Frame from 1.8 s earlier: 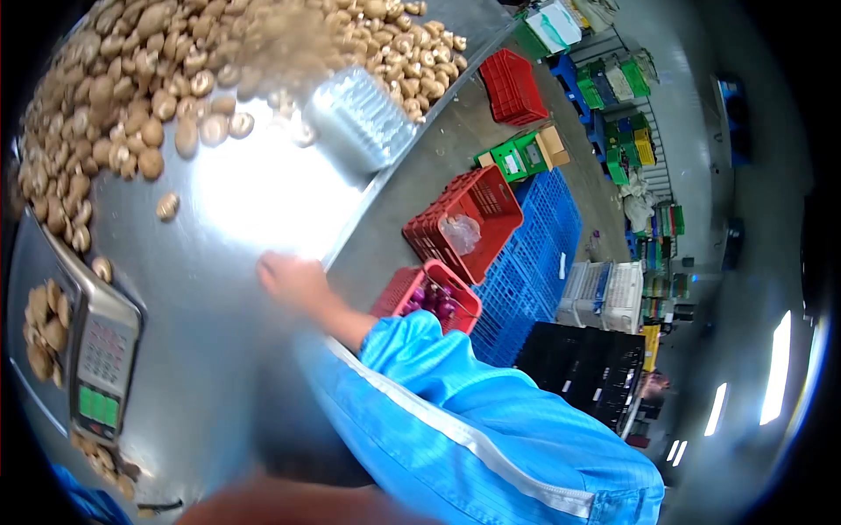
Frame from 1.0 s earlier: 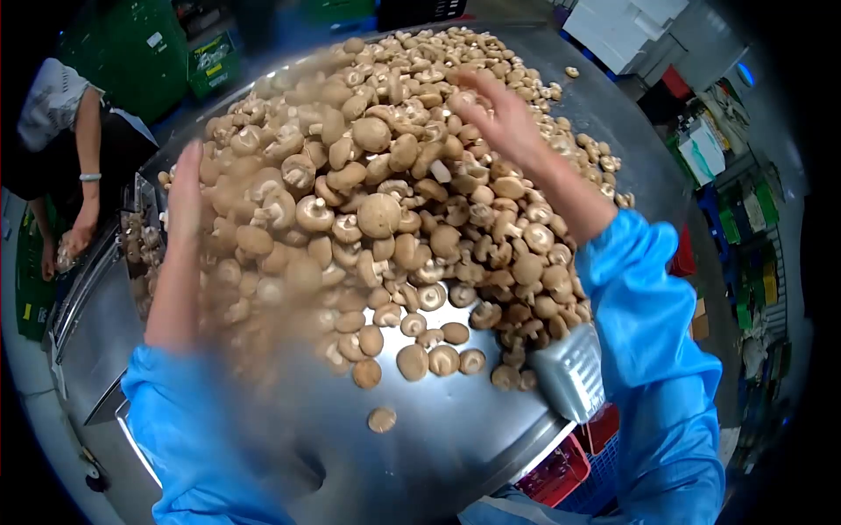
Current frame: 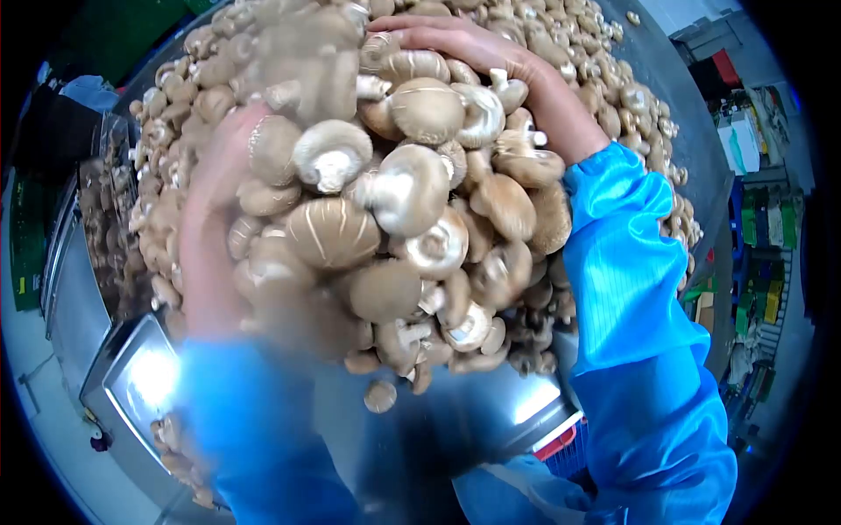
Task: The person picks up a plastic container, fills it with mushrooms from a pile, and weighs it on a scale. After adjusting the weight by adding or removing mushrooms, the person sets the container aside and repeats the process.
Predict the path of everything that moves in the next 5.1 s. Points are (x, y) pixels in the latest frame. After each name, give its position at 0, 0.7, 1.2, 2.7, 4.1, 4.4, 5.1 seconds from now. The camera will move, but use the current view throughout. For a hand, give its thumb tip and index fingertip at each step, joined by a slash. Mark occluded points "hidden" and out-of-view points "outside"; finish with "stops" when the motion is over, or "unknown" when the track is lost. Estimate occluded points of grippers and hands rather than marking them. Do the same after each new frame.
clear plastic container: hidden hidden hidden hidden (492, 515) (379, 517) (398, 421)
heap of brown mushrooms: (394, 197) (414, 255) (411, 211) stops
left hand: (262, 108)/(292, 116) (271, 359)/(243, 304) (391, 496)/(375, 479) (446, 494)/(452, 482) outside/(398, 513) (342, 522)/(346, 517) (344, 430)/(349, 413)
right hand: (392, 39)/(369, 28) (486, 312)/(475, 250) (604, 383)/(638, 349) (581, 395)/(633, 362) (531, 520)/(524, 509) (418, 523)/(416, 503) (444, 447)/(433, 443)

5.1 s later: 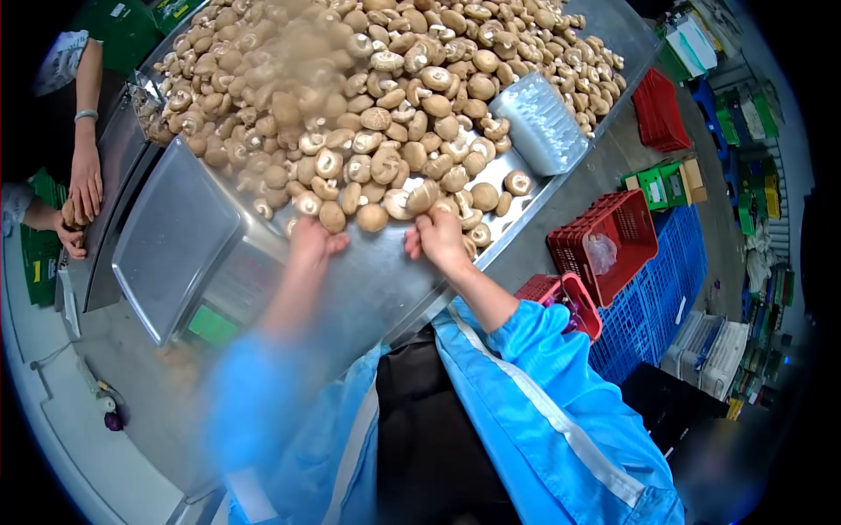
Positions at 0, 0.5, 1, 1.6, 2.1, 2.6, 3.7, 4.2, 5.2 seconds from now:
clear plastic container: (373, 203) (362, 217) (255, 228) (178, 235) stops
left hand: (325, 222)/(329, 208) (321, 237)/(324, 222) (226, 274)/(220, 256) (165, 282)/(161, 271) (181, 278)/(134, 221) (185, 270)/(148, 220) (184, 312)/(169, 296) (171, 158)/(162, 140) (176, 253)/(161, 224)
right hand: (420, 215)/(411, 219) (419, 228)/(410, 214) (316, 228)/(306, 211) (220, 221)/(216, 198) (177, 252)/(139, 205) (168, 241)/(152, 215) (379, 233)/(369, 187) (433, 280)/(427, 269) (430, 280)/(425, 273)

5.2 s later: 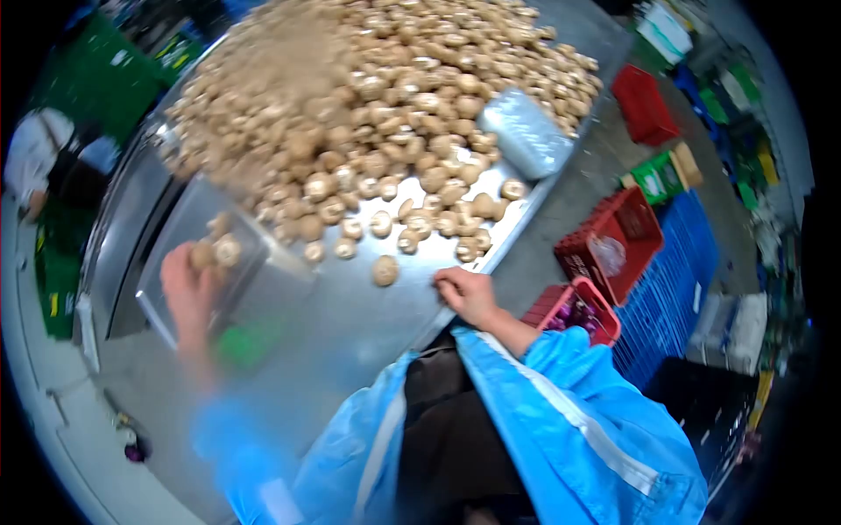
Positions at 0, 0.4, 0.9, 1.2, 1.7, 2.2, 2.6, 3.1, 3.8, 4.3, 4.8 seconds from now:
clear plastic container: hidden hidden hidden hidden hidden hidden hidden hidden (412, 300) (383, 194) (397, 223)
left hand: (205, 272)/(191, 245) (373, 311)/(343, 266) (459, 277)/(422, 229) (442, 246)/(400, 212) (396, 216)/(343, 193) (462, 258)/(469, 230) (437, 242)/(441, 226) (406, 257)/(406, 229) (385, 332)/(387, 325) (359, 218)/(357, 209) (383, 258)/(374, 247)
right hand: (442, 284)/(437, 278) (492, 232)/(489, 218) (475, 203)/(480, 191) (447, 194)/(450, 193) (430, 143)/(444, 106) (540, 167)/(560, 126) (534, 167)/(553, 122) (562, 147)/(563, 132) (451, 282)/(439, 275) (424, 193)/(418, 190) (448, 218)/(441, 203)

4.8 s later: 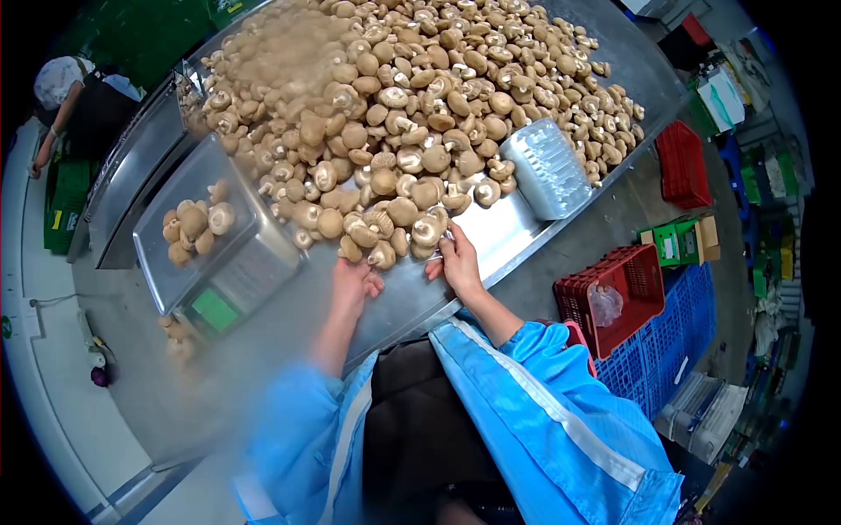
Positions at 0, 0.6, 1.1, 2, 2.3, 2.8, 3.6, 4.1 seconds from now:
clear plastic container: (197, 226) (197, 226) (197, 226) (220, 214) (211, 224) (182, 224) (124, 183) (122, 185)
clear plastic container: (392, 230) (368, 256) (337, 258) (300, 288) (300, 287) (296, 278) (234, 258) (192, 231)
left hand: (368, 261)/(363, 247) (313, 289)/(293, 258) (228, 299)/(201, 273) (180, 238)/(186, 239) (175, 247)/(177, 250) (156, 259)/(158, 257) (109, 226)/(114, 219) (160, 254)/(149, 235)
right hand: (442, 239)/(441, 220) (418, 253)/(414, 233) (373, 261)/(370, 253) (335, 285)/(332, 268) (336, 286)/(332, 269) (331, 276)/(327, 258) (260, 239)/(265, 223) (210, 223)/(210, 204)

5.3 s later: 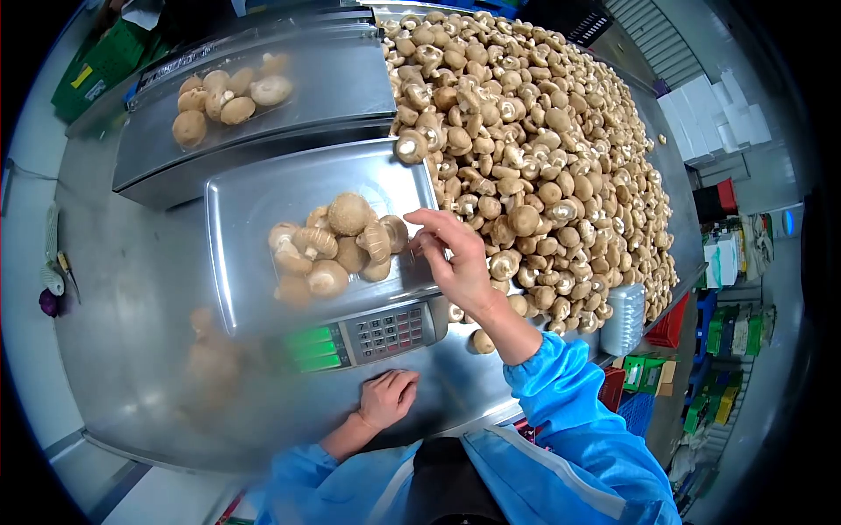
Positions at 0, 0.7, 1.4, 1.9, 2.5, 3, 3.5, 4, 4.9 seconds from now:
brown mushroom with white stem: (410, 147) (392, 138) (242, 188) (253, 143) (238, 72) hidden hidden hidden hidden
left hand: (414, 384)/(416, 376) (414, 386)/(414, 378) (413, 389)/(415, 380) (411, 389)/(413, 380) (414, 390)/(416, 381) (413, 384)/(414, 381) (326, 336)/(312, 311) (386, 271)/(397, 237) (280, 329)/(263, 297)
right hand: (425, 242)/(408, 221) (383, 159)/(387, 111) (264, 184)/(246, 159) (244, 159)/(240, 124) (254, 58)/(254, 39) (485, 272)/(469, 285) (478, 396)/(472, 399) (473, 403)/(473, 401) (475, 402)/(474, 400)

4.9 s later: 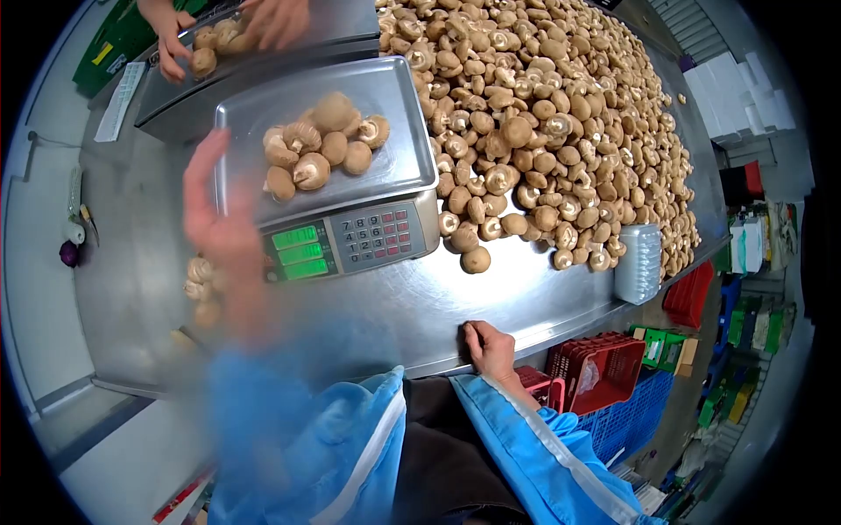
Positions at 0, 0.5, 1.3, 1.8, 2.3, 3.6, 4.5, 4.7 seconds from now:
clear plastic container: hidden hidden hidden hidden hidden (457, 329) (529, 217) (531, 225)
left hand: (242, 171)/(231, 138) (458, 307)/(455, 260) (432, 314)/(421, 273) (494, 280)/(491, 238) (510, 281)/(494, 242) (410, 305)/(409, 310) (500, 210)/(503, 208) (503, 236)/(501, 217)
right hand: (469, 328)/(470, 327) (469, 334)/(477, 342) (639, 288)/(664, 283) (629, 287)/(663, 265) (628, 288)/(659, 267) (495, 332)/(489, 320) (556, 247)/(554, 238) (561, 255)/(558, 248)

